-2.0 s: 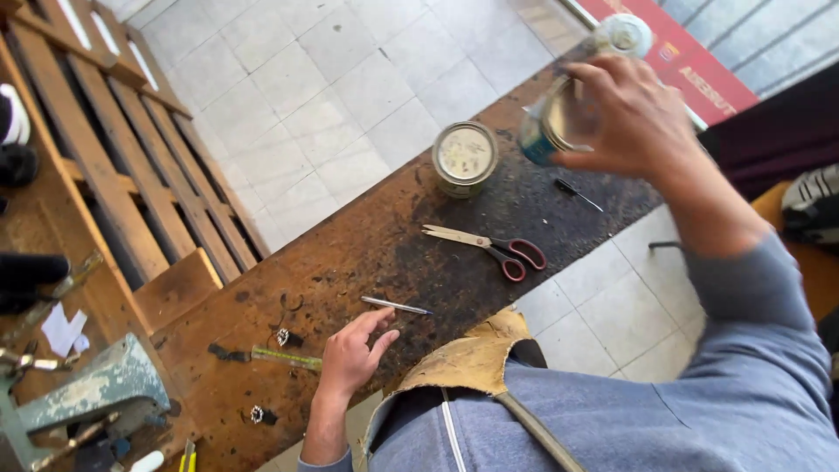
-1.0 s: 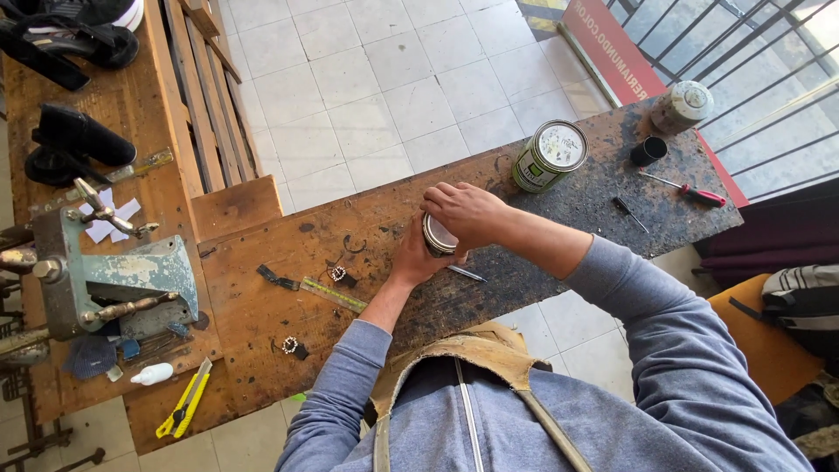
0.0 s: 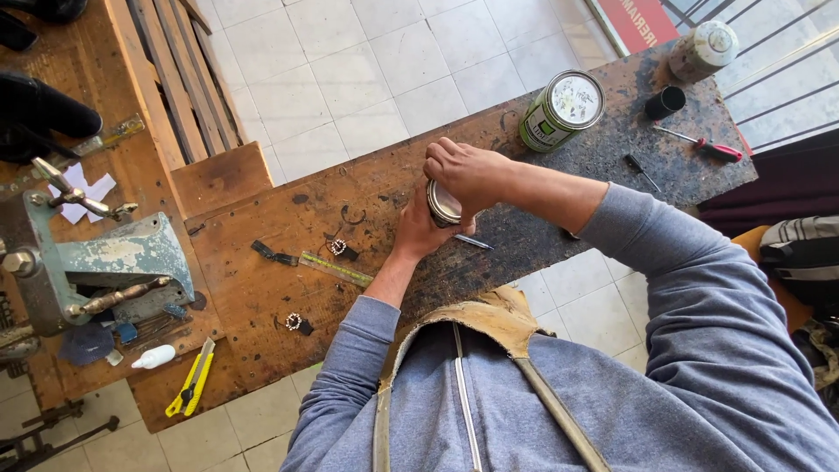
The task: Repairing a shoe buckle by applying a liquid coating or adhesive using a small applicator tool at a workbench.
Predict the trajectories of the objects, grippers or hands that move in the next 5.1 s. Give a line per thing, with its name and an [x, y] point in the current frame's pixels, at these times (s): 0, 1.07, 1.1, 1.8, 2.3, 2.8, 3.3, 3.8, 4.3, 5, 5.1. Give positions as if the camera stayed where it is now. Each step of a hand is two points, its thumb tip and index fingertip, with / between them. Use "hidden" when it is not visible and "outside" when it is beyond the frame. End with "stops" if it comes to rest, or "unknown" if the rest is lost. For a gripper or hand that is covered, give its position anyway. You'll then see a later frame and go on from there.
small blue adhesive can: [442, 207] [455, 195] [455, 194] [456, 202] stops
round metal can lid: [447, 201] [661, 166] [655, 167] [608, 191] [609, 197] stops
rhinestone buckle with black strap: [341, 248] [341, 248] [341, 248] [341, 248] [341, 248] [341, 248] [339, 255] [343, 255] [362, 272] [396, 300] [398, 300]
left hand: [470, 228]/[432, 173] [471, 226]/[428, 170] [471, 226]/[428, 170] [418, 311]/[417, 309] [339, 346]/[339, 340] [331, 276]/[323, 257] [339, 240]/[334, 246] [334, 256]/[334, 248] [356, 267]/[354, 267] [395, 302]/[390, 292] [393, 299]/[391, 292]
right hand: [479, 237]/[438, 177] [663, 187]/[694, 139] [663, 187]/[694, 139] [593, 202]/[619, 173] [477, 283]/[481, 277] [448, 303]/[449, 299] [451, 311]/[450, 305] [444, 309]/[443, 304] [412, 279]/[409, 272] [406, 298]/[398, 292] [407, 300]/[400, 295]

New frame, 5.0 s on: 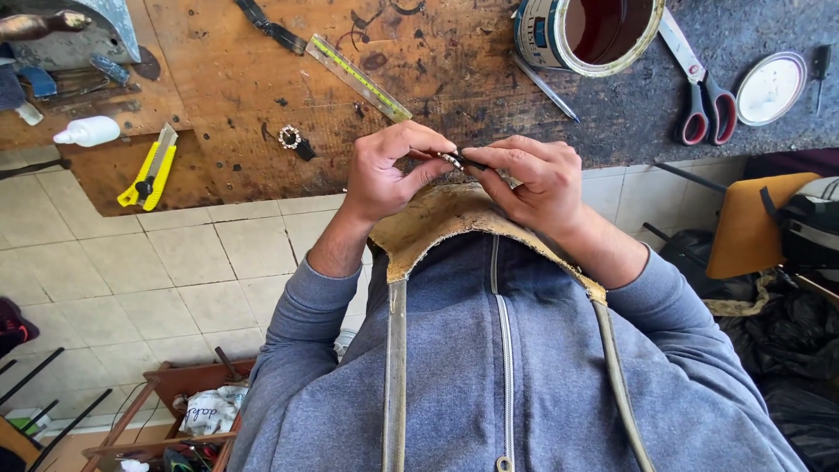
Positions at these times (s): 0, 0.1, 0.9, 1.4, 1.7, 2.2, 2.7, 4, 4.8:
rhinestone buckle with black strap: [455, 160] [457, 160] [455, 176] [456, 182] [458, 200] [450, 196] [422, 158] [535, 113] [546, 142]
small black-handled screwdriver: [821, 73] [821, 73] [821, 73] [821, 73] [821, 73] [821, 73] hidden outside outside
left hand: [454, 163]/[451, 147] [452, 158]/[452, 147] [450, 173]/[451, 163] [450, 180]/[451, 169] [449, 196]/[454, 192] [447, 194]/[451, 192] [420, 166]/[418, 159] [559, 123]/[533, 113] [561, 155]/[546, 146]
right hand: [473, 165]/[467, 154] [474, 168]/[467, 159] [484, 165]/[467, 152] [482, 168]/[473, 163] [476, 202]/[469, 196] [484, 170]/[474, 173] [514, 187]/[511, 177] outside outside

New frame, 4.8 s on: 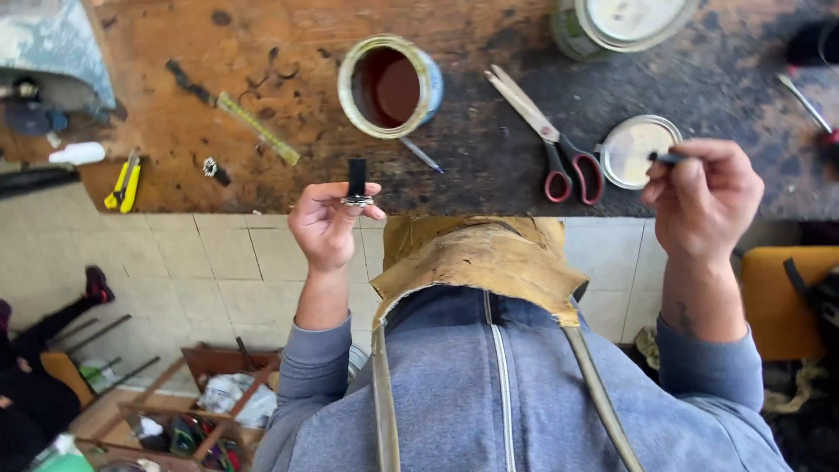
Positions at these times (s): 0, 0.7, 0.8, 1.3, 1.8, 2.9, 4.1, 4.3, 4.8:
rhinestone buckle with black strap: [357, 190] [310, 180] [305, 177] [304, 165] [307, 163] [308, 199] [325, 202] [328, 209] [318, 208]
small black-handled screwdriver: [663, 157] [421, 84] [415, 79] [416, 71] [446, 78] [382, 194] [327, 192] [326, 201] [332, 201]
left hand: [358, 203]/[348, 194] [304, 190]/[306, 183] [299, 188]/[300, 182] [300, 174]/[300, 164] [303, 172]/[301, 162] [304, 206]/[311, 194] [319, 225]/[317, 210] stops
right hand: [681, 154]/[676, 152] [407, 82]/[417, 75] [398, 76]/[407, 69] [395, 69]/[403, 63] [434, 51]/[439, 55] [390, 203]/[396, 198] [350, 200]/[351, 196] [354, 208]/[352, 204] [358, 209]/[358, 207]

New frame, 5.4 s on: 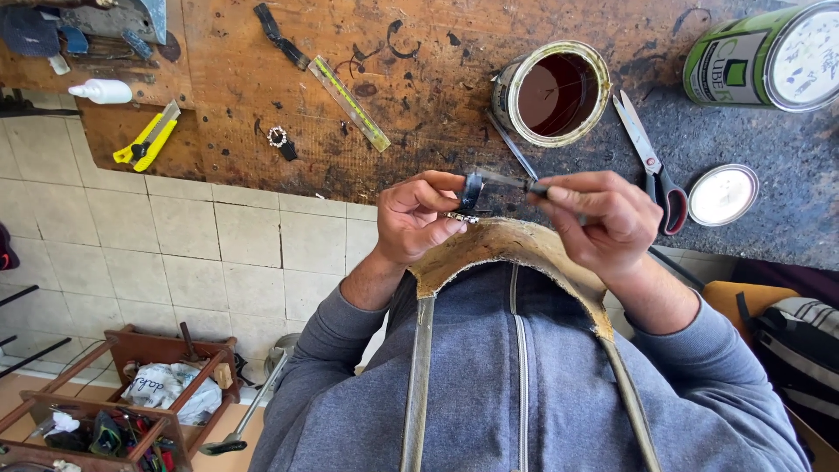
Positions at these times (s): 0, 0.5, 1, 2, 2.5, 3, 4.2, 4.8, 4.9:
rhinestone buckle with black strap: [467, 205] [472, 203] [467, 206] [392, 188] [403, 178] [424, 174] [453, 198] [466, 200] [469, 200]
small black-handled screwdriver: [522, 185] [517, 205] [509, 207] [622, 125] [573, 99] [586, 106] [516, 212] [535, 184] [549, 185]
left hand: [462, 225]/[453, 209] [465, 222]/[459, 206] [460, 227]/[457, 210] [390, 205]/[372, 192] [399, 191]/[390, 182] [419, 190]/[412, 179] [449, 214]/[442, 195] [460, 220]/[449, 205] [462, 217]/[451, 202]
right hand: [537, 198]/[549, 196] [537, 218]/[549, 214] [530, 214]/[542, 209] [660, 142]/[667, 132] [578, 99]/[587, 97] [617, 93]/[615, 97] [539, 225]/[551, 226] [554, 202]/[565, 205] [565, 205]/[578, 205]

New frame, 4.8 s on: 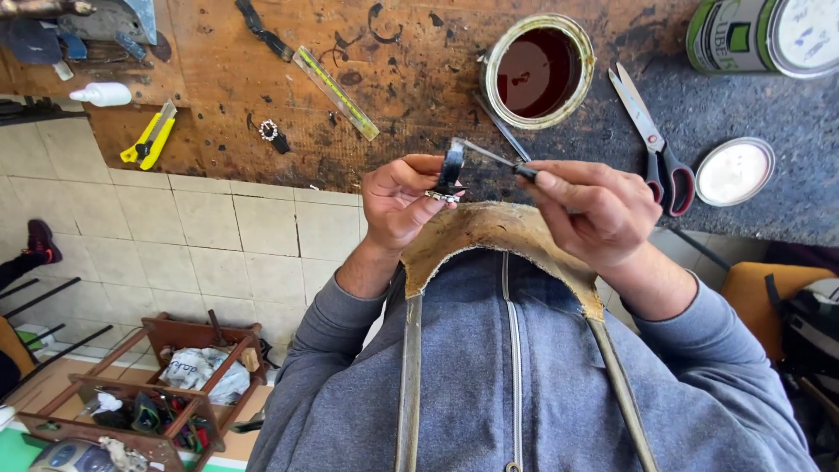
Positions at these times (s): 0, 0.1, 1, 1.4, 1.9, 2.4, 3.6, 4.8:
rhinestone buckle with black strap: [447, 182] [449, 182] [461, 182] [460, 183] [460, 187] [450, 194] [417, 164] [424, 233]
small black-handled screwdriver: [506, 163] [519, 163] [500, 187] [528, 154] [499, 194] [563, 137] [552, 78] [493, 217]
left hand: [440, 202]/[430, 188] [442, 200]/[431, 184] [452, 204]/[446, 186] [451, 204]/[447, 185] [451, 206]/[445, 187] [436, 194]/[440, 192] [404, 166]/[405, 159] [413, 218]/[424, 218]
right hand: [526, 180]/[536, 183] [537, 183]/[549, 182] [522, 197]/[531, 197] [545, 175]/[559, 169] [522, 202]/[532, 198] [582, 158]/[593, 142] [566, 71]/[576, 73] [535, 222]/[535, 206]

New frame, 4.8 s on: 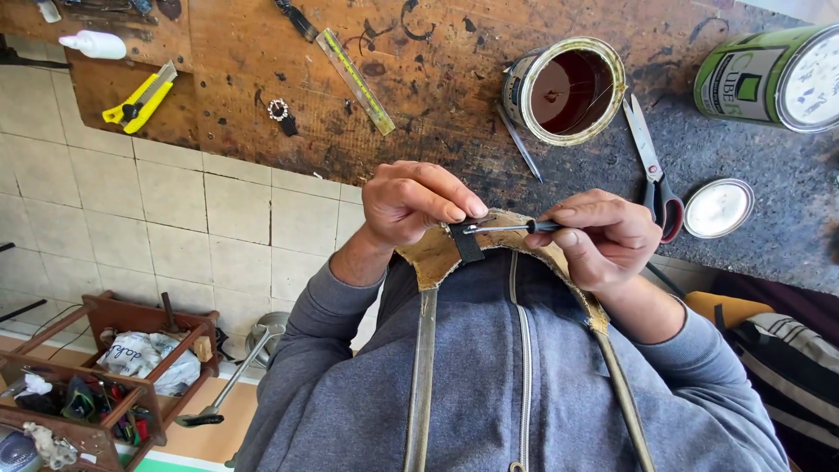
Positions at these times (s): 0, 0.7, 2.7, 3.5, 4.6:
rhinestone buckle with black strap: [463, 236] [453, 235] hidden hidden [293, 211]
small black-handled screwdriver: [519, 227] [504, 224] [618, 108] [810, 134] [615, 125]
left hand: [454, 220]/[463, 221] [447, 216]/[454, 218] [137, 211]/[108, 184] [178, 257]/[159, 247] [238, 241]/[261, 215]
right hand: [561, 237]/[562, 221] [544, 233]/[546, 218] [655, 109]/[653, 112] outside [657, 128]/[651, 136]

